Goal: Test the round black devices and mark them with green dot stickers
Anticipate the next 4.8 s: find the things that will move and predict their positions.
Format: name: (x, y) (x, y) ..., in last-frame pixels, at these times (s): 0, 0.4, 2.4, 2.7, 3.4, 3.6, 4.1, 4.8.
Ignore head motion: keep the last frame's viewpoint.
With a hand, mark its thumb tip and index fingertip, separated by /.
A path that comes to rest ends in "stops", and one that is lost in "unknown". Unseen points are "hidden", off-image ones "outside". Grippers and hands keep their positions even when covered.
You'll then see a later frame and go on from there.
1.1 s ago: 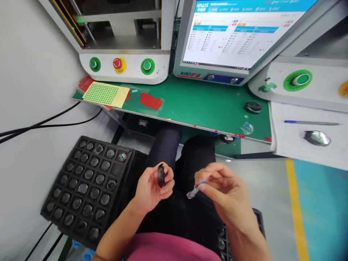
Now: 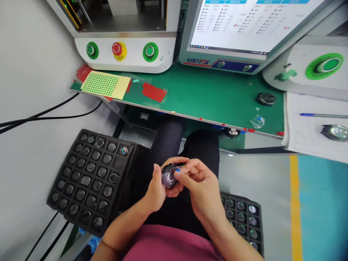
round black device: (169, 176) (167, 173) (117, 166) (117, 165) stops
round black device: (124, 151) (124, 151) (124, 151) (123, 152) (172, 173) (179, 173) (162, 169) (111, 164)
clear film with blue tab: hidden hidden hidden hidden (164, 175) (169, 178) (191, 179) (203, 104)
left hand: (155, 160)/(188, 164) (170, 173)/(189, 163) (115, 164)/(115, 164) (126, 154)/(124, 151) (158, 179)/(160, 163) (163, 185)/(163, 167) (156, 180)/(157, 167) (116, 165)/(113, 161)

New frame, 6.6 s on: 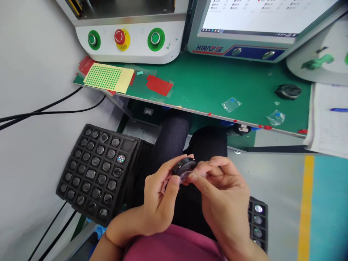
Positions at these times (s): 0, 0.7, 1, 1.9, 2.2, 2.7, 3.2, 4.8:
round black device: (184, 168) (183, 170) (182, 172) (185, 177) (185, 177) (189, 176) (187, 171) (144, 160)
clear film with blue tab: (186, 175) (180, 177) (178, 178) (182, 184) (184, 186) (190, 184) (187, 180) hidden
left hand: (177, 175)/(190, 157) (183, 178)/(188, 160) (181, 178)/(187, 162) (186, 187)/(195, 168) (185, 189)/(194, 167) (183, 188)/(192, 168) (186, 180)/(188, 170) (144, 156)/(142, 158)
right hand: (189, 173)/(208, 168) (188, 174)/(210, 171) (190, 181)/(209, 178) (201, 191)/(185, 187) (210, 209)/(184, 195) (199, 195)/(186, 192) (191, 184)/(190, 183) unknown

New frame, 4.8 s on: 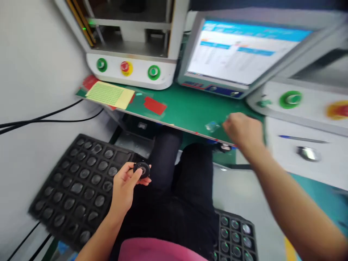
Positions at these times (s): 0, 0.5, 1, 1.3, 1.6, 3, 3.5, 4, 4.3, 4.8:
round black device: (141, 170) (109, 169) (117, 156) (120, 155) (120, 155) (120, 161) stops
clear film with blue tab: hidden hidden hidden (254, 131) hidden (237, 120) stops
sheet of green dot stickers: (108, 94) (108, 94) (108, 94) (108, 94) (108, 94) hidden hidden (169, 164) (181, 185) (157, 176)
left hand: (142, 166)/(139, 169) (109, 165)/(108, 165) (119, 157)/(119, 154) (122, 154)/(120, 153) (122, 160)/(123, 155) unknown

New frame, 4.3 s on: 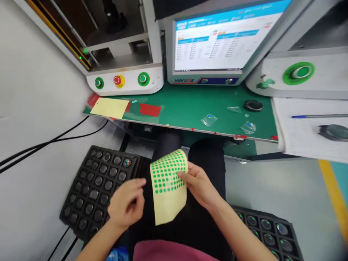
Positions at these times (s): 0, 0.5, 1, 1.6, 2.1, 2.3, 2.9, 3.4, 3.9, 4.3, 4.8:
sheet of green dot stickers: (169, 184) (147, 179) (108, 200) (101, 197) (84, 206) (84, 203) (87, 202) (85, 205) (90, 201) (87, 200) (84, 203)
left hand: (141, 193)/(149, 194) (158, 193)/(161, 193) (134, 207)/(137, 216) (125, 203)/(128, 209) (97, 211)/(99, 210) (102, 205)/(106, 204) (113, 201)/(117, 209) (112, 203)/(116, 213) (113, 204)/(118, 213) (108, 203)/(113, 210) (109, 205)/(114, 210)
right hand: (176, 173)/(171, 165) (170, 170)/(171, 159) (131, 203)/(125, 206) (124, 202)/(117, 205) (132, 169)/(132, 171) (134, 169)/(134, 171) (104, 200)/(104, 203) (106, 202)/(106, 205) (123, 167)/(123, 168) (116, 167)/(117, 167) (105, 189)/(105, 190)

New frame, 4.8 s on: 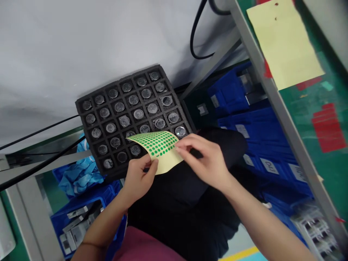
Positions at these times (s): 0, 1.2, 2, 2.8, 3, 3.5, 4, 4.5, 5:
sheet of green dot stickers: (158, 147) (165, 159) (134, 113) (217, 147) hidden hidden hidden hidden hidden
left hand: (158, 160)/(159, 170) (165, 172)/(156, 187) (128, 142)/(127, 133) (288, 154)/(258, 131) unknown
right hand: (177, 145)/(175, 146) (177, 120)/(176, 123) (207, 150)/(203, 148) (274, 228)/(274, 211) outside unknown

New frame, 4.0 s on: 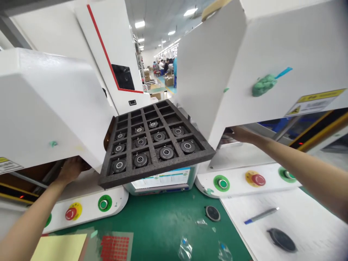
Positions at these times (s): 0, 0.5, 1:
round black device: hidden (144, 217) (157, 200)
round black device: (228, 131) (184, 211) (166, 202)
left hand: (85, 158)/(83, 157) (137, 226)/(140, 211) (159, 208)/(156, 199)
right hand: (221, 124)/(221, 121) (188, 220)/(184, 216) (167, 214)/(166, 203)

